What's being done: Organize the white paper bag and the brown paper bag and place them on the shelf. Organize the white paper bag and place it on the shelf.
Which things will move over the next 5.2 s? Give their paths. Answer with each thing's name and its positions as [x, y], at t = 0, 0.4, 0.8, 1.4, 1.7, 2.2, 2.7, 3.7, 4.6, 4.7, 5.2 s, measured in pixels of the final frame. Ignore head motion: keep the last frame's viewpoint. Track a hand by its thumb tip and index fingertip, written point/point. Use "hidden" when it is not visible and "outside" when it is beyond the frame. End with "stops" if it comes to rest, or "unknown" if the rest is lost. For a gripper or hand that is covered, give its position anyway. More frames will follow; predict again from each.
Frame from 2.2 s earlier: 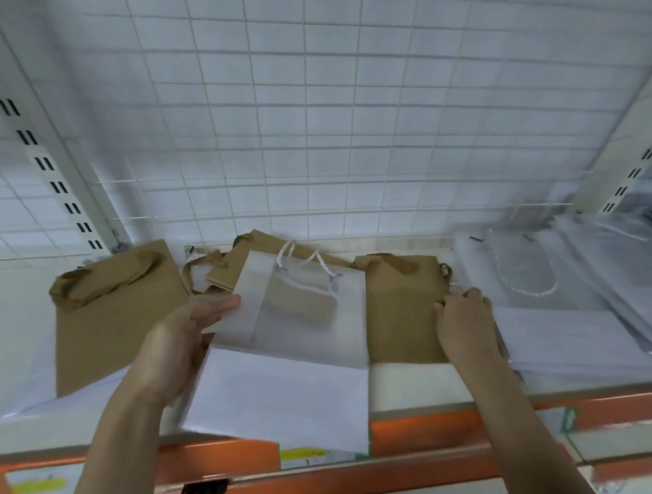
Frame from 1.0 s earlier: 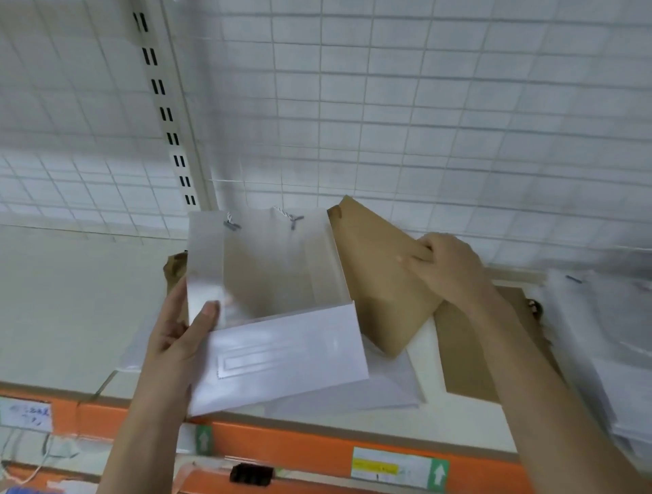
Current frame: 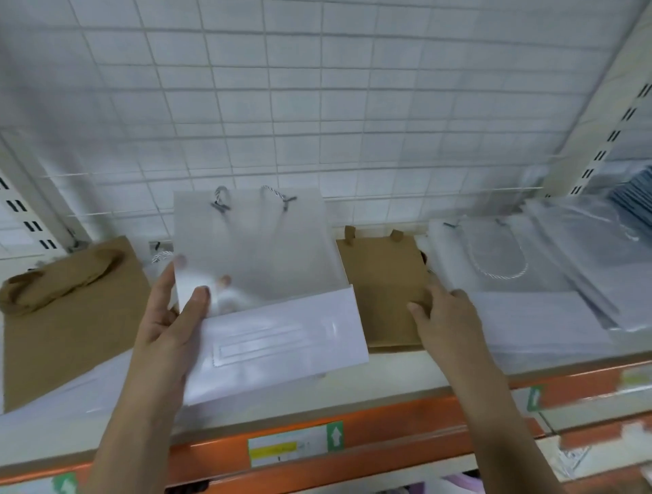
translucent white gift bag: [265, 293] [399, 277] [493, 281] [477, 278] [477, 278] [477, 278] [477, 278] hidden hidden hidden hidden
brown paper bag: [69, 318] [69, 318] [69, 318] [69, 318] [69, 318] [69, 318] [91, 309] [39, 271] [362, 264] [389, 267] [386, 286]
translucent white gift bag: [233, 324] [233, 324] [233, 324] [233, 324] [233, 324] [238, 325] [249, 303] [263, 278] [534, 275] [550, 278] [519, 276]
left hand: [204, 289]/[192, 252] [370, 263]/[349, 227] [491, 262]/[470, 236] [423, 296]/[400, 292] [257, 356]/[246, 356] [87, 363]/[95, 367] [81, 356]/[89, 355] [14, 312]/outside [345, 271]/[327, 258] [371, 274]/[356, 262] [362, 305]/[339, 300]
right hand: [412, 300]/[424, 286] [544, 276]/[530, 264] [626, 282]/[606, 277] [536, 275]/[526, 270] [391, 293]/[380, 289] [235, 346]/[303, 307] [261, 311]/[299, 282] [260, 293]/[300, 268] [595, 282]/[623, 270] [616, 284]/[641, 274] [597, 274]/[608, 265]

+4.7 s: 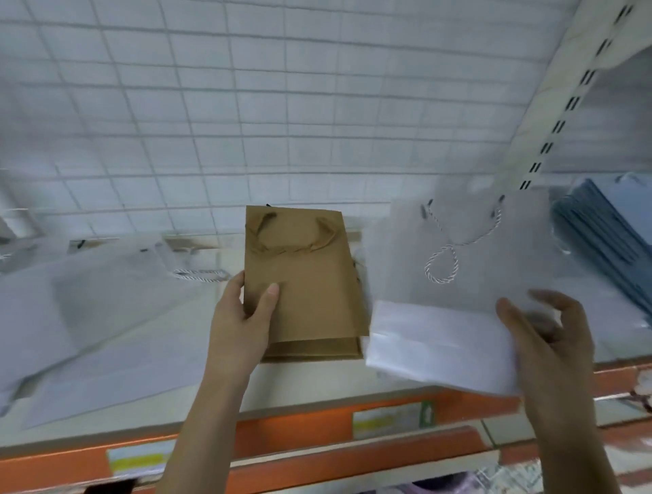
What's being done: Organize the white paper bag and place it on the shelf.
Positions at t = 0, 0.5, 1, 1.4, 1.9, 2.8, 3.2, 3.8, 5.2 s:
brown paper bag: [304, 273] [308, 293] stops
translucent white gift bag: [461, 290] [445, 287] [425, 285] [425, 285] [425, 285] [425, 285] [425, 285] [425, 285] hidden
translucent white gift bag: [81, 306] [81, 306] [81, 306] [81, 306] [81, 306] [94, 308] outside outside [367, 263]
translucent white gift bag: [127, 367] [127, 367] [127, 367] [127, 367] [127, 367] [127, 367] [127, 367] [142, 319] [551, 294]
left hand: [272, 280]/[262, 267] [272, 311]/[253, 305] [285, 317]/[268, 310] [201, 331]/[192, 323] outside [23, 294]/outside outside outside [340, 286]/[333, 278]
right hand: [505, 298]/[527, 289] [503, 287]/[516, 278] [467, 312]/[481, 285] [367, 297]/[370, 281] [165, 327]/[167, 320] [182, 319]/[192, 309] [174, 305]/[209, 297] [159, 322]/[217, 273] [592, 294]/[601, 280]

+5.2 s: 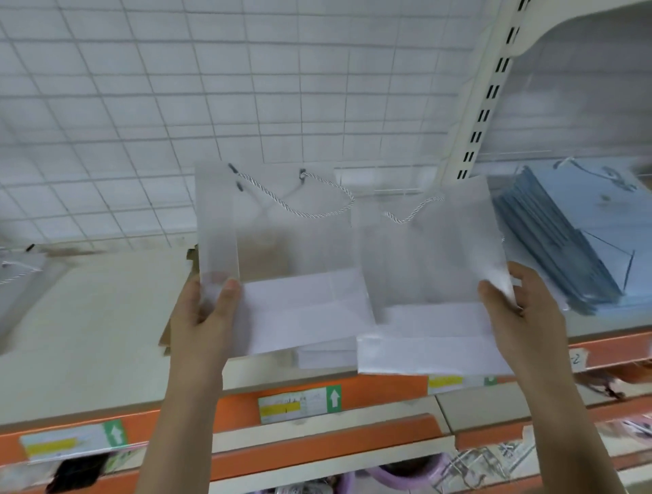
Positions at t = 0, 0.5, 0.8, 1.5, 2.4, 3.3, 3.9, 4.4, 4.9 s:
translucent white gift bag: [280, 257] [337, 257] [366, 277] [367, 281] [367, 281] [367, 281] [367, 281] hidden hidden
translucent white gift bag: [433, 280] [485, 257] [480, 260] [495, 255] hidden hidden hidden hidden hidden
translucent white gift bag: outside outside outside outside outside outside outside [228, 241] [349, 255]
translucent white gift bag: hidden hidden hidden [11, 292] [11, 292] outside [107, 274] [374, 266] [482, 256]
left hand: [236, 279]/[232, 271] [296, 270]/[297, 271] [336, 282]/[321, 266] [219, 326]/[205, 327] outside outside outside [175, 279]/[176, 264] [311, 287]/[307, 268]
right hand: [484, 280]/[492, 265] [525, 254]/[540, 251] [521, 267]/[535, 250] [378, 278]/[375, 268] [47, 323]/[54, 312] outside/[30, 311] [157, 266]/[170, 239] [429, 260]/[438, 231] [526, 254]/[531, 255]

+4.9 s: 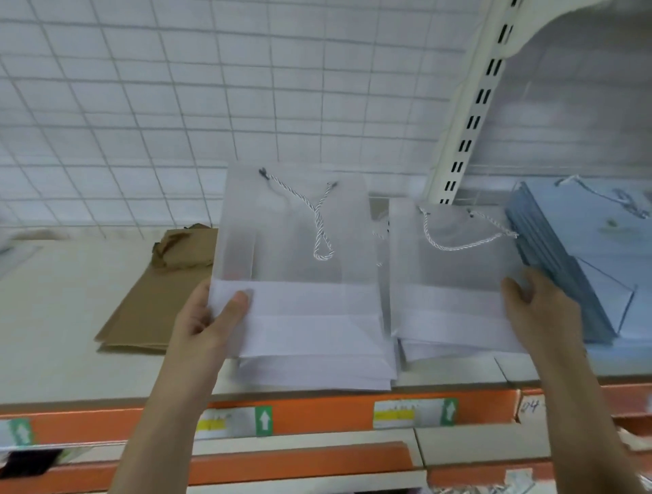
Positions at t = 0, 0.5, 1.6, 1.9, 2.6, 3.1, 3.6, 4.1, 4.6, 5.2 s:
translucent white gift bag: [298, 263] [341, 282] hidden hidden hidden hidden [198, 283] hidden hidden hidden
translucent white gift bag: [456, 277] [445, 280] hidden hidden hidden hidden [505, 275] [505, 275] hidden hidden
translucent white gift bag: outside outside outside outside outside outside outside [265, 252] [303, 266] [330, 288]
translucent white gift bag: hidden hidden outside outside outside outside [105, 262] [383, 318] [443, 290] [456, 277]
left hand: [247, 294]/[250, 273] [278, 298]/[264, 303] outside outside outside outside outside [190, 292]/[186, 252] [256, 280]/[242, 244] [291, 309]/[255, 299]
right hand: [507, 278]/[516, 280] [493, 291]/[496, 281] outside/[1, 301] outside outside outside [125, 234]/[131, 206] [424, 310]/[423, 277] [487, 282]/[491, 261] [511, 274]/[531, 270]

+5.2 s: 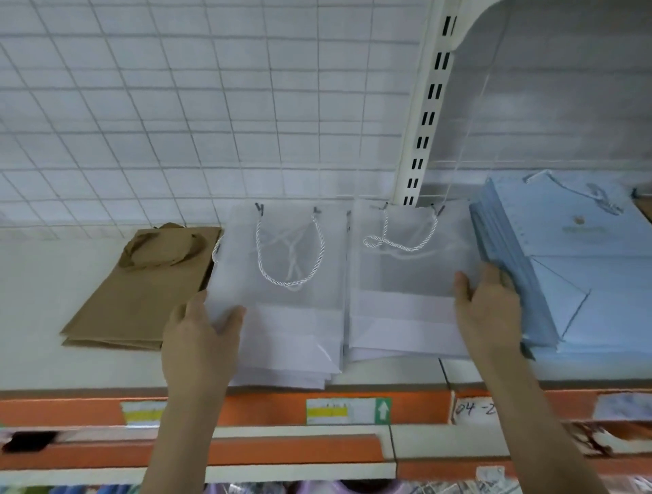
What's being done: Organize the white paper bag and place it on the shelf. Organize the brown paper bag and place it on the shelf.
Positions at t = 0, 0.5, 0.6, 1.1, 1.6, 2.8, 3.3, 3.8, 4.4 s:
brown paper bag: [148, 285] [148, 285] [148, 285] [148, 285] [149, 284] [124, 274] [134, 268] [140, 259] [133, 264]
left hand: [238, 309]/[206, 299] [221, 317]/[211, 311] [210, 324]/[201, 323] [93, 333]/[83, 313] [100, 337]/[79, 323] [66, 327]/[42, 326] [70, 314]/[52, 318] [69, 300]/[54, 307] [61, 310]/[47, 314]
right hand: [463, 274]/[487, 271] [438, 295]/[441, 283] [409, 305]/[411, 291] [179, 310]/[180, 302] [147, 343]/[185, 280] [129, 325]/[135, 326] [144, 312]/[147, 324] [145, 298]/[165, 300] [151, 307]/[131, 321]

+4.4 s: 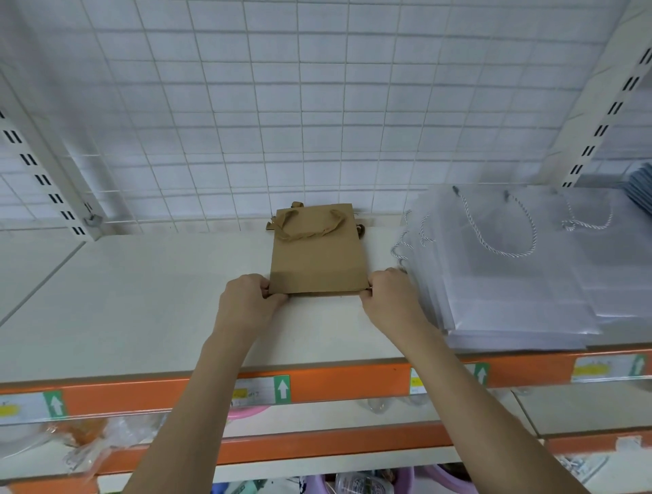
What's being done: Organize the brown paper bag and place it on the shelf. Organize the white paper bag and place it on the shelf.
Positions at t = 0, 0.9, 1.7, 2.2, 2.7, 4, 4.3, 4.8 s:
translucent white gift bag: [506, 260] [493, 261] [472, 258] [443, 252] [444, 246] stops
left hand: [283, 292]/[272, 296] [470, 283]/[420, 287] [456, 280]/[432, 290] [421, 267]/[400, 279] [423, 237]/[417, 247] [406, 302]/[391, 304] [422, 317]/[391, 291] [406, 300]/[378, 261]
right hand: [370, 285]/[376, 296] [560, 298]/[564, 280] [523, 297]/[529, 297] [476, 264]/[484, 271] [469, 259]/[466, 249] [507, 306]/[533, 302] [507, 308]/[510, 276] [499, 298]/[510, 266]

